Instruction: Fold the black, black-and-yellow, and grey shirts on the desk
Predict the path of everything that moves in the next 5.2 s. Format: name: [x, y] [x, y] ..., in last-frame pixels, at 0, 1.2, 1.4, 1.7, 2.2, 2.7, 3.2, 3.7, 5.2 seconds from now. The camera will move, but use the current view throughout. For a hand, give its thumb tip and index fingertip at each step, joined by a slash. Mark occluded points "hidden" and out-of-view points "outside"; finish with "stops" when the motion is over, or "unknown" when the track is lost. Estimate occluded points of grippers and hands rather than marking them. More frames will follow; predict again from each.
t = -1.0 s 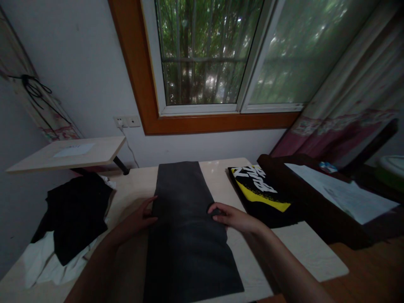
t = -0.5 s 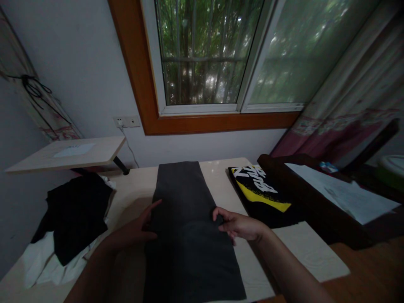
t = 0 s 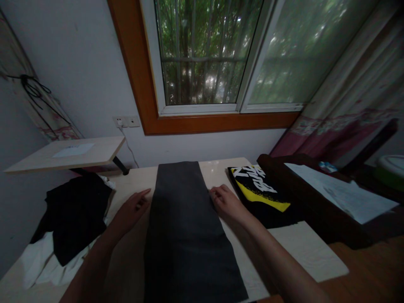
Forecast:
left hand: [150, 203]/[152, 191] [153, 200]/[156, 189] [158, 200]/[162, 191] [158, 193]/[161, 185] [158, 186]/[160, 179] [172, 203]/[172, 191] [154, 210]/[157, 198] [154, 210]/[156, 199] [157, 220]/[162, 206]
right hand: [214, 197]/[209, 194] [210, 187]/[208, 179] [203, 191]/[201, 183] [202, 187]/[199, 180] [202, 180]/[200, 173] [190, 203]/[191, 189] [213, 198]/[214, 187] [171, 224]/[173, 205] [211, 217]/[207, 215]

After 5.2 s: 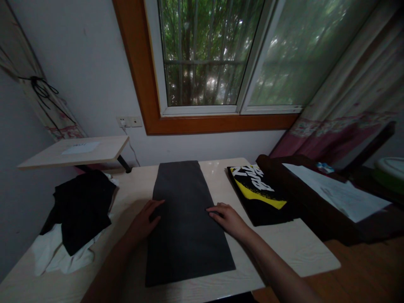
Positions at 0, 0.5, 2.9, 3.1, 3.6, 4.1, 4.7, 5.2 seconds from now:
grey shirt: [184, 221] [187, 227] [182, 199] [181, 199] [185, 216] [189, 229] [186, 215] [188, 207]
left hand: [159, 215]/[164, 202] [158, 228]/[165, 224] [151, 196]/[148, 191] [156, 203]/[148, 192] [156, 254]/[160, 215] [153, 211]/[149, 198] [153, 176]/[147, 165] [163, 182]/[155, 174]
right hand: [211, 213]/[206, 211] [214, 227]/[213, 230] [213, 189]/[208, 188] [209, 201]/[207, 193] [218, 238]/[211, 231] [214, 205]/[208, 198] [211, 171]/[205, 170] [202, 179]/[201, 171]

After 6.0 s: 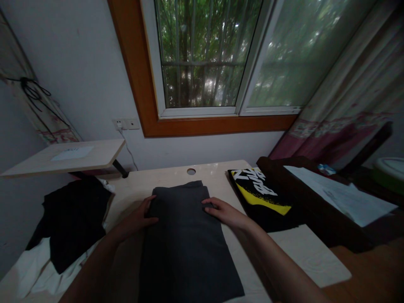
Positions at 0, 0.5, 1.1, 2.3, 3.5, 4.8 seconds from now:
left hand: [157, 216]/[156, 196] [156, 191]/[151, 180] [161, 195]/[164, 185] [174, 244]/[176, 222] [148, 207]/[151, 195] [145, 203]/[148, 191]
right hand: [205, 208]/[202, 202] [204, 190]/[199, 187] [200, 186]/[196, 178] [195, 246]/[188, 222] [217, 208]/[210, 198] [212, 202]/[206, 189]

